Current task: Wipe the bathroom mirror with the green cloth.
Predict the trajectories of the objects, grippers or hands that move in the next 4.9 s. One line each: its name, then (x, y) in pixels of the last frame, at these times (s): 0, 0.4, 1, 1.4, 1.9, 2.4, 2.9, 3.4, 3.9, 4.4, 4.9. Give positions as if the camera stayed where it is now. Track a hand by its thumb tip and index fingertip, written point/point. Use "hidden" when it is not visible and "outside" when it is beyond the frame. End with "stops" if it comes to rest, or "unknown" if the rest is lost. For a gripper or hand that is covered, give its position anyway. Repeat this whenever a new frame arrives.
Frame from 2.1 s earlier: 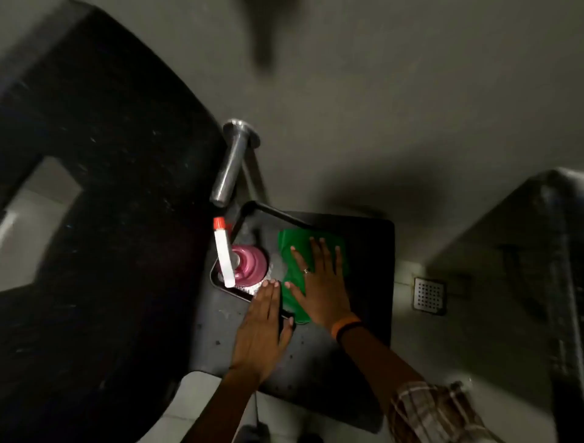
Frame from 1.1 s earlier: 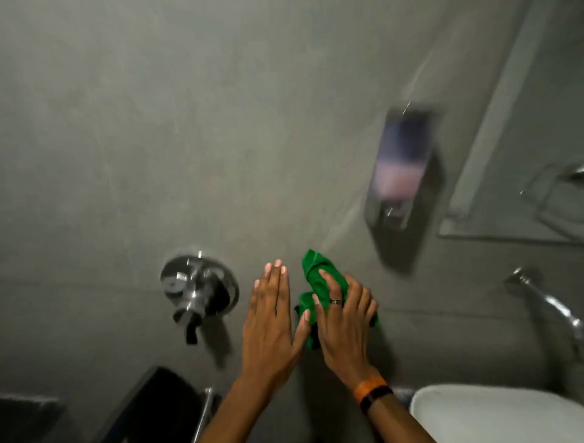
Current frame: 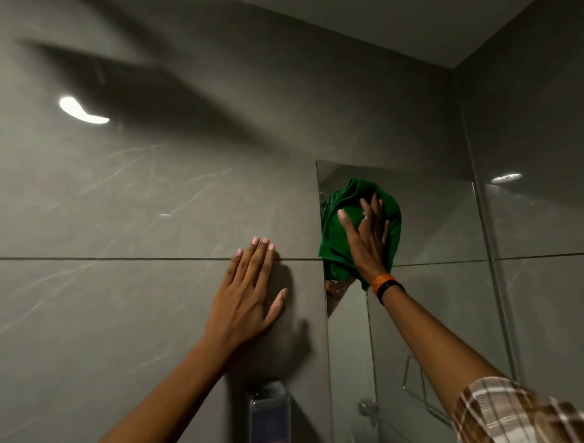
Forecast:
green cloth: (358, 228) (350, 185) (344, 299) (347, 205) (425, 197) (465, 209) (488, 313) (504, 418) outside outside (367, 297)
left hand: (285, 282)/(266, 244) (288, 261)/(267, 222) (293, 263)/(274, 225) (291, 264)/(277, 225) (306, 264)/(291, 225) (316, 271)/(301, 231) (329, 300)/(317, 257) (334, 304)/(319, 261) (329, 302)/(316, 261) (312, 308)/(299, 268) (304, 306)/(293, 268)
right hand: (339, 214)/(361, 194) (319, 179)/(333, 153) (311, 303)/(319, 262) (320, 205)/(329, 175) (406, 188)/(419, 171) (449, 203)/(465, 193) (470, 304)/(488, 293) (491, 410)/(511, 408) outside (357, 425)/(390, 422) (351, 269)/(382, 270)

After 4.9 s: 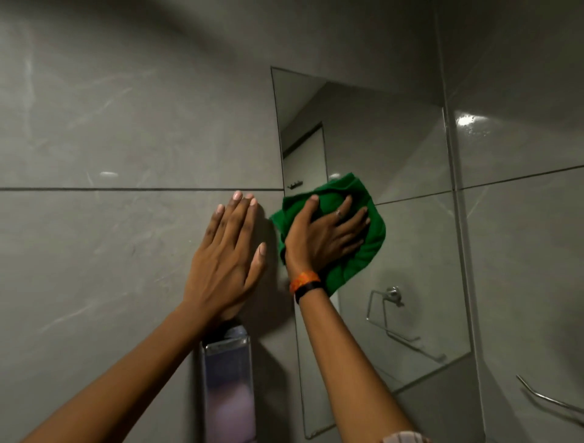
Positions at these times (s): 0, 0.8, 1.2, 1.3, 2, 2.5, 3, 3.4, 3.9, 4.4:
green cloth: (333, 228) (296, 95) (275, 97) (270, 100) (313, 89) (292, 106) (285, 202) (300, 311) (329, 349) (335, 365)
left hand: (262, 239)/(248, 198) (223, 190)/(202, 148) (234, 196)/(211, 155) (228, 193)/(204, 150) (221, 190)/(192, 150) (236, 201)/(210, 153) (240, 201)/(214, 156) (243, 209)/(224, 164) (252, 218)/(234, 170) (254, 221)/(238, 173)
right hand: (316, 199)/(348, 200) (269, 69)/(303, 56) (241, 96)/(247, 58) (236, 100)/(238, 62) (328, 78)/(353, 55) (289, 106)/(295, 72) (279, 213)/(266, 180) (303, 331)/(281, 312) (334, 364)/(300, 356) (314, 380)/(308, 374)

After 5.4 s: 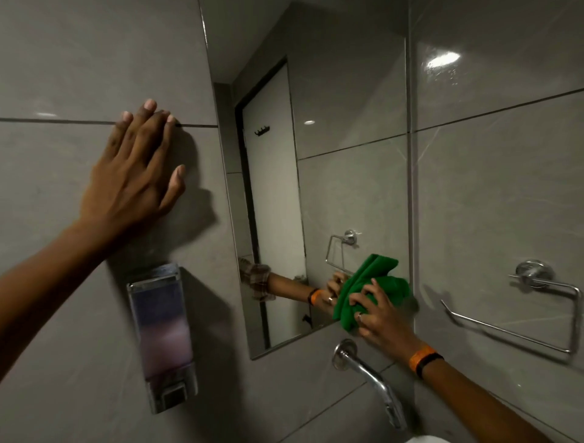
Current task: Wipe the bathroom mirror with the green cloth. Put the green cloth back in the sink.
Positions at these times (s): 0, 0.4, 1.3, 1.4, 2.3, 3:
green cloth: (374, 290) (410, 283) (380, 335) (366, 344) outside outside
left hand: (182, 164)/(162, 110) (185, 168)/(168, 114) (196, 178)/(186, 125) (183, 174)/(172, 122) outside outside
right hand: (359, 330)/(358, 322) (395, 313)/(404, 312) (363, 311)/(377, 321) (354, 320)/(365, 320) outside outside

